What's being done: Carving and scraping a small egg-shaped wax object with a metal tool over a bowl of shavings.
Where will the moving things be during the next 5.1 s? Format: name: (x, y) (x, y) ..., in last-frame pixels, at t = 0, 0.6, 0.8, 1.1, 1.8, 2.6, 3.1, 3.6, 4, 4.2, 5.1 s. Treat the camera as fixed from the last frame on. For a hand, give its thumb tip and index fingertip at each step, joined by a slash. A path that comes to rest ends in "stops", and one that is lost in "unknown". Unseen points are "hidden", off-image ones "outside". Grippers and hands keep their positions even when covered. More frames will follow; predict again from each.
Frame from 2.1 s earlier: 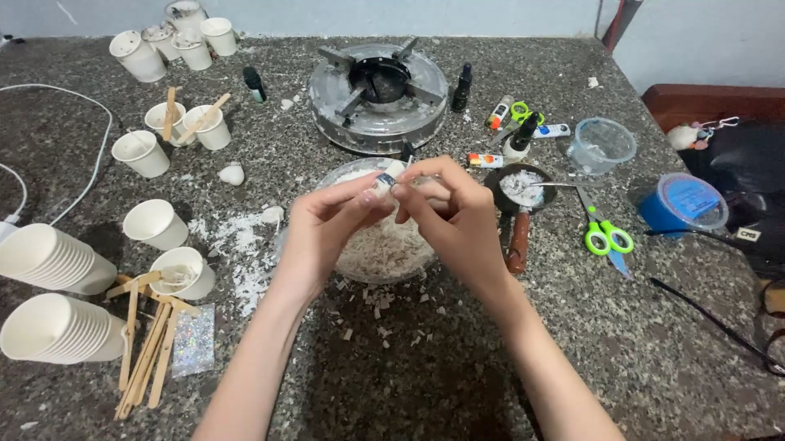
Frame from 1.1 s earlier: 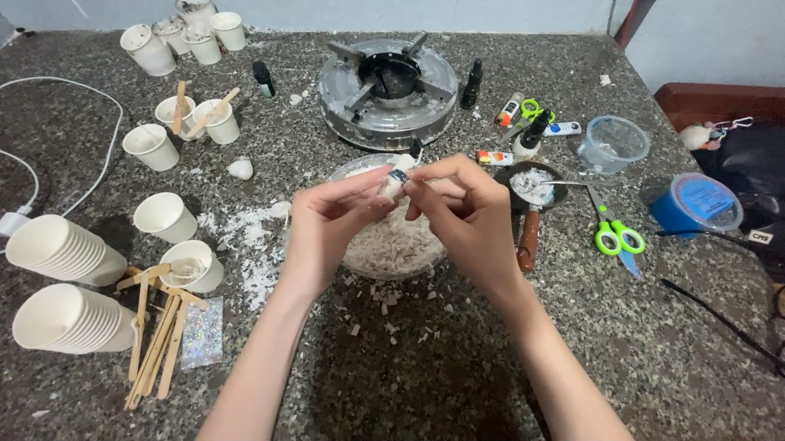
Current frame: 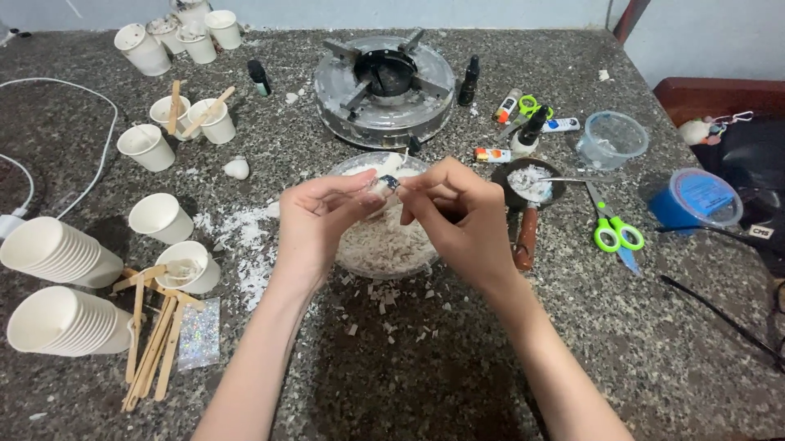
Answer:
small metal carving blade: (399, 186) (396, 187) (389, 193) (391, 190) (395, 188) (394, 189) (392, 196) (396, 188) (390, 194) (391, 195) (408, 172)
right hand: (402, 189)/(397, 190) (396, 189)/(396, 194) (389, 196)/(388, 198) (391, 194)/(391, 195) (397, 192)/(395, 192) (395, 193)/(395, 192) (387, 200)/(387, 201) (402, 189)/(400, 193) (392, 198)/(394, 195) (390, 201)/(392, 198) (411, 178)/(407, 171)

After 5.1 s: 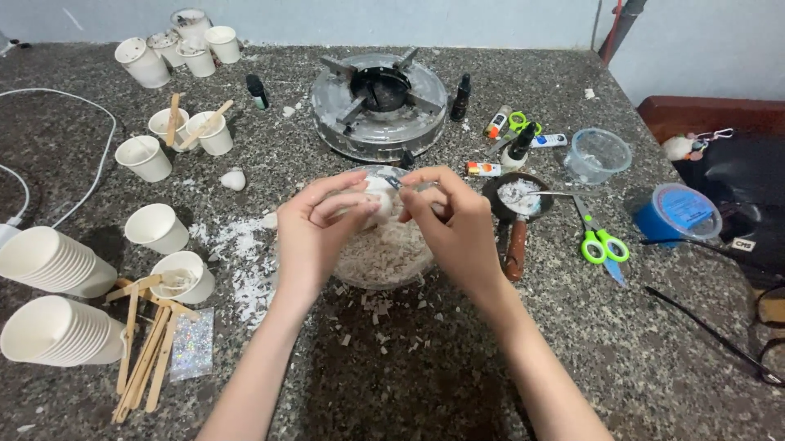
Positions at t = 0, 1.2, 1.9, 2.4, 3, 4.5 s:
small metal carving blade: (401, 185) (435, 166) (411, 181) (378, 202) (386, 195) (393, 195)
left hand: (378, 211)/(363, 172) (382, 214)/(371, 181) (388, 209)/(373, 179) (372, 209)/(359, 183) (378, 210)/(363, 192) (384, 208)/(369, 197)
right hand: (404, 191)/(400, 184) (447, 168)/(419, 165) (410, 187)/(415, 180) (378, 204)/(380, 200) (388, 195)/(386, 193) (396, 195)/(396, 195)

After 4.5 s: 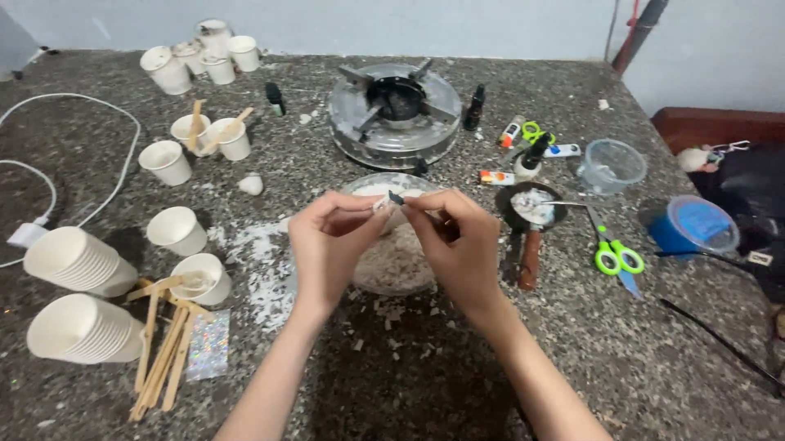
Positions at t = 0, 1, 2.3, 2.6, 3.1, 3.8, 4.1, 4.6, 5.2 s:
small metal carving blade: (404, 202) (419, 188) (402, 204) (413, 191) (395, 215) (392, 214) (391, 224) stops
left hand: (395, 215)/(380, 204) (375, 198)/(360, 183) (368, 197)/(363, 163) (365, 194)/(368, 173) (372, 208)/(374, 175) (379, 203)/(383, 179) (377, 203)/(380, 177) (379, 208)/(383, 184) (380, 210)/(382, 187)
right hand: (407, 203)/(407, 202) (421, 191)/(420, 189) (406, 204)/(400, 193) (419, 196)/(412, 182) (397, 211)/(393, 205) (397, 213)/(391, 208) (398, 220)/(391, 215) (400, 213)/(392, 209) (401, 217)/(397, 210)

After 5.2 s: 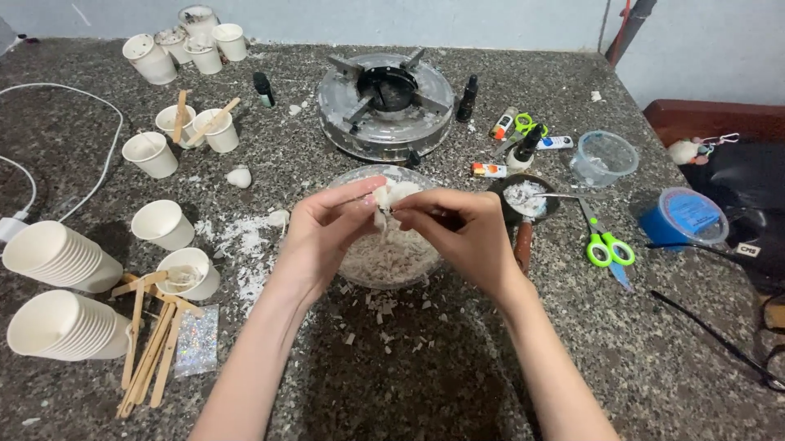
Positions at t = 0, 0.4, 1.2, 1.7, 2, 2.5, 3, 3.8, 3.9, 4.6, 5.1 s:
small metal carving blade: (391, 214) (390, 216) (404, 199) (406, 197) (397, 201) (396, 202) (392, 205) (394, 211) (392, 211) (407, 192) (403, 195)
left hand: (375, 203)/(378, 179) (372, 198)/(377, 174) (392, 220)/(380, 173) (391, 220)/(378, 175) (389, 225)/(368, 168) (391, 227)/(368, 169) (399, 231)/(375, 165) (379, 211)/(361, 158) (379, 208)/(358, 155) (390, 226)/(384, 171) (375, 201)/(365, 162)
right hand: (396, 210)/(393, 203) (397, 210)/(391, 206) (408, 189)/(399, 195) (410, 190)/(401, 200) (401, 201)/(392, 208) (397, 202)/(392, 210) (392, 207)/(387, 215) (383, 213)/(379, 221) (386, 211)/(380, 218) (403, 192)/(400, 184) (395, 194)/(388, 180)

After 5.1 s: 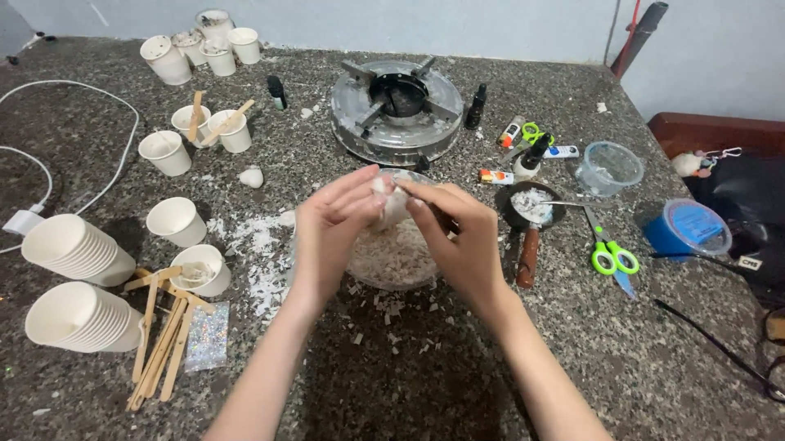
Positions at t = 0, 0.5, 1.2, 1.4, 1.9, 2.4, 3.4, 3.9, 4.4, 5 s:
small metal carving blade: (415, 197) (402, 208) (409, 205) (411, 206) (411, 208) (408, 210) (412, 191) (402, 203) (406, 200) (409, 201)
left hand: (387, 203)/(378, 165) (388, 208)/(389, 174) (394, 211)/(399, 179) (397, 211)/(402, 181) (389, 216)/(387, 180) (398, 217)/(397, 183) (399, 216)/(400, 179) (389, 208)/(385, 169) (395, 211)/(394, 188) (398, 218)/(402, 194)
right hand: (407, 196)/(400, 182) (398, 213)/(393, 186) (399, 210)/(394, 187) (403, 206)/(395, 187) (403, 201)/(397, 184) (407, 211)/(398, 184) (414, 201)/(408, 185) (405, 209)/(396, 186) (413, 208)/(405, 187) (417, 207)/(407, 187)

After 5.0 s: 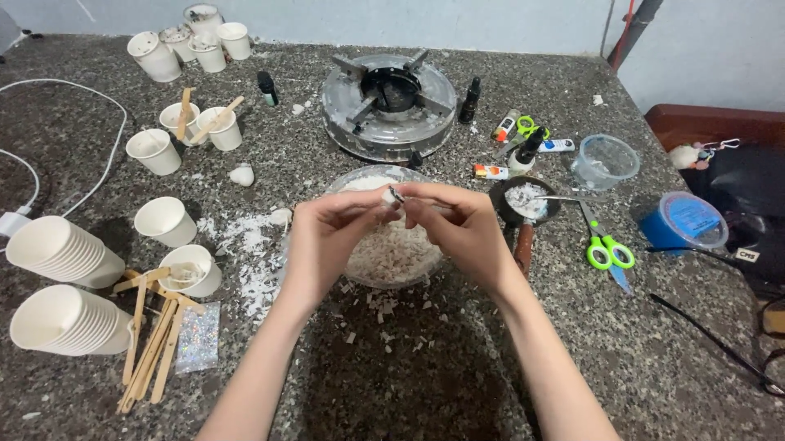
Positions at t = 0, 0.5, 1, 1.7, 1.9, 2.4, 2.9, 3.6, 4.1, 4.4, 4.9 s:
small metal carving blade: (401, 198) (397, 207) (401, 205) (401, 209) (402, 209) (399, 212) (399, 211) (427, 189) (408, 196) stops
left hand: (390, 216)/(394, 191) (386, 213)/(390, 189) (394, 217)/(398, 193) (390, 215)/(390, 192) (392, 219)/(395, 192) (385, 214)/(389, 190) (386, 218)/(390, 193) (371, 199)/(381, 180) (368, 195)/(372, 184) (381, 195)/(382, 187) (381, 200)/(388, 190)
right hand: (409, 205)/(399, 185) (405, 214)/(395, 187) (408, 211)/(396, 185) (406, 217)/(394, 187) (406, 216)/(394, 189) (405, 220)/(391, 189) (404, 220)/(390, 188) (426, 206)/(419, 185) (402, 200)/(392, 174) (393, 212)/(385, 180) (401, 203)/(391, 177)

